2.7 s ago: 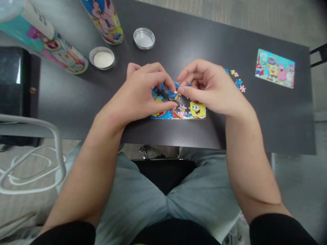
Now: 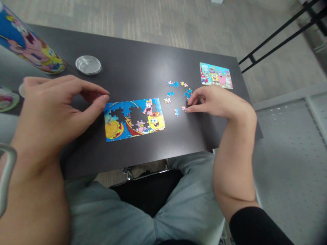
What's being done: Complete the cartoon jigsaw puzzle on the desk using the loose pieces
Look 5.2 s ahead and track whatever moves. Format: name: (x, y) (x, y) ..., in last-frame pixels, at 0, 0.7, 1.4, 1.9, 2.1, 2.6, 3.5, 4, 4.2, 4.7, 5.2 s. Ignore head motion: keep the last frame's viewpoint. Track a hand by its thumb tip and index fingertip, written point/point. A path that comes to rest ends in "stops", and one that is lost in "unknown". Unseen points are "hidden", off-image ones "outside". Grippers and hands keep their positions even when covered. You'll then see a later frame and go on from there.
pink, yellow and blue puzzle piece: (184, 108) (186, 109) (186, 109) (187, 111) (185, 113) (158, 121) (149, 116) (144, 118) (145, 120) (144, 121) (144, 123)
left hand: (111, 110)/(113, 101) (112, 94)/(112, 96) (110, 95)/(112, 97) (111, 94)/(111, 97) (112, 95)/(112, 98) (116, 97)/(118, 99) (131, 112)/(135, 111) (128, 109)/(132, 110) (129, 110)/(132, 109) (135, 112)/(130, 111) (136, 111)/(131, 111)
right hand: (186, 112)/(191, 110) (189, 111)/(187, 108) (187, 111)/(189, 112) (187, 115)/(193, 114) (182, 117)/(191, 114) (158, 132)/(155, 124) (143, 124)/(147, 117) (141, 124)/(144, 119) (140, 128)/(148, 122) (138, 131)/(148, 123) (143, 130)/(146, 125)

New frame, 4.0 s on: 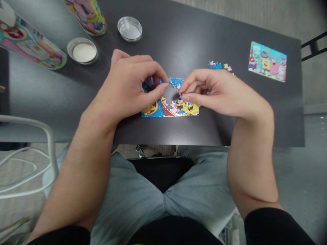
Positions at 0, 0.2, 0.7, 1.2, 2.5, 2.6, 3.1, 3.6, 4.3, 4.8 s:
pink, yellow and blue puzzle piece: (181, 97) (181, 98) (180, 100) (179, 102) (180, 89) (180, 88) (181, 88) (180, 86) (180, 89) (175, 99)
left hand: (166, 84)/(165, 87) (166, 85)/(165, 86) (171, 88)/(164, 87) (173, 87)/(165, 87) (189, 89)/(178, 88) (192, 88)/(178, 88) (191, 91)/(177, 91) (181, 98)/(176, 89) (176, 87)/(172, 88) (173, 81)/(169, 82)
right hand: (177, 102)/(179, 98) (176, 106)/(182, 102) (174, 109)/(183, 102) (177, 109)/(181, 105) (179, 99)/(180, 81) (179, 97)/(180, 80) (176, 95)/(183, 86) (177, 88)/(180, 83) (176, 89)/(179, 89) (171, 100)/(176, 91)

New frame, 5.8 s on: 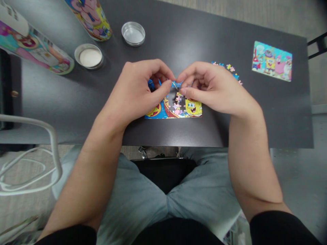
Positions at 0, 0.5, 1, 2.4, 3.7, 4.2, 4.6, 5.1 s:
pink, yellow and blue puzzle piece: (179, 97) (175, 99) (172, 104) stops
pink patterned puzzle piece: hidden hidden (235, 89) (235, 89) (223, 83) (219, 82) (214, 81) (187, 90)
left hand: (176, 88)/(173, 86) (180, 85)/(171, 79) (185, 81)/(169, 78) (166, 86)/(167, 83) (157, 65)/(154, 69) (160, 73)/(157, 73) (161, 74)/(158, 74) (162, 76)/(160, 77)
right hand: (177, 94)/(177, 87) (173, 100)/(176, 89) (172, 105)/(172, 99) (213, 78)/(218, 74) (223, 99)/(230, 93) (217, 87)/(222, 84) (214, 88)/(220, 79) (183, 96)/(185, 90)

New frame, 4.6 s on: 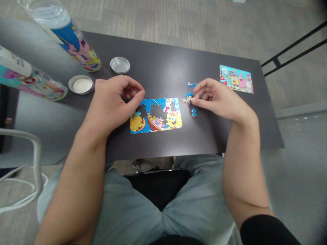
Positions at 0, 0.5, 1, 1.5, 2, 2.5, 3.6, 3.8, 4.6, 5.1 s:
pink patterned puzzle piece: (190, 99) (166, 108) (160, 109) (159, 104) (159, 113) (159, 117) (159, 114) stops
left hand: (144, 96)/(142, 96) (145, 97)/(144, 98) (150, 102)/(147, 101) (155, 105)/(153, 106) (152, 106)/(152, 107) (148, 107)/(152, 106) (141, 95)/(138, 99) (136, 91)/(133, 94) (138, 91)/(136, 97) (139, 91)/(137, 98)
right hand: (191, 103)/(195, 96) (163, 113)/(165, 107) (155, 109)/(156, 105) (150, 112)/(163, 105) (153, 115)/(159, 110) (153, 117)/(159, 115) (218, 83)/(219, 83) (213, 97)/(215, 93) (203, 87)/(202, 84) (205, 96)/(206, 93)

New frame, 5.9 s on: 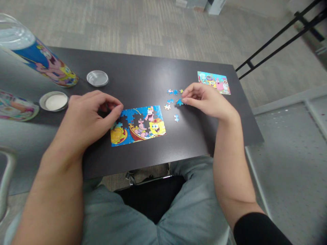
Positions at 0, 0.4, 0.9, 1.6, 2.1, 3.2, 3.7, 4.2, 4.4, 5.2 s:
pink puzzle piece: (192, 102) (192, 102) (191, 104) (168, 109) (150, 121) (151, 118) (142, 118) (142, 119) (142, 118) (145, 117)
left hand: (118, 104)/(119, 110) (119, 105)/(119, 110) (119, 106)/(120, 110) (122, 108)/(122, 111) (127, 110)/(129, 113) (141, 124)/(140, 118) (140, 122)/(140, 117) (135, 120)/(138, 118) (136, 121)/(138, 121) (142, 119)/(140, 119)
right hand: (181, 101)/(185, 97) (193, 106)/(195, 102) (193, 107)/(194, 106) (166, 114)/(172, 107) (151, 121)/(152, 117) (148, 119)/(151, 117) (140, 120)/(143, 116) (142, 120)/(143, 117) (146, 117)/(142, 116) (139, 114)/(146, 111)

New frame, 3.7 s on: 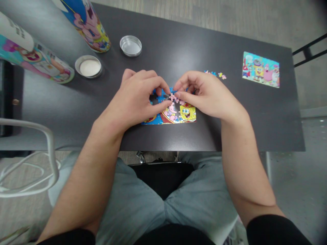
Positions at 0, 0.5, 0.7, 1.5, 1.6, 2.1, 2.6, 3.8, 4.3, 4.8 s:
pink puzzle piece: (173, 97) (171, 99) (171, 98) (177, 97) (177, 98) (165, 85) (165, 83) (164, 84) (165, 84) (166, 84)
yellow and pink puzzle piece: (222, 76) (222, 76) (222, 76) (222, 76) (222, 76) (222, 76) hidden (217, 77) (210, 78) (181, 106)
left hand: (168, 102)/(168, 97) (163, 100)/(166, 98) (164, 100)/(165, 100) (173, 99)/(170, 99) (175, 99)/(169, 99) (158, 84)/(157, 88) (161, 85)/(155, 88) (162, 86)/(156, 88) (161, 85)/(158, 88) (162, 86)/(159, 87)
right hand: (170, 100)/(175, 96) (171, 100)/(173, 96) (175, 98)/(173, 95) (174, 92)/(180, 90) (176, 91)/(181, 90) (233, 76)/(235, 72) (211, 84)/(212, 79) (217, 81)/(220, 80) (207, 83)/(213, 80) (176, 112)/(183, 107)

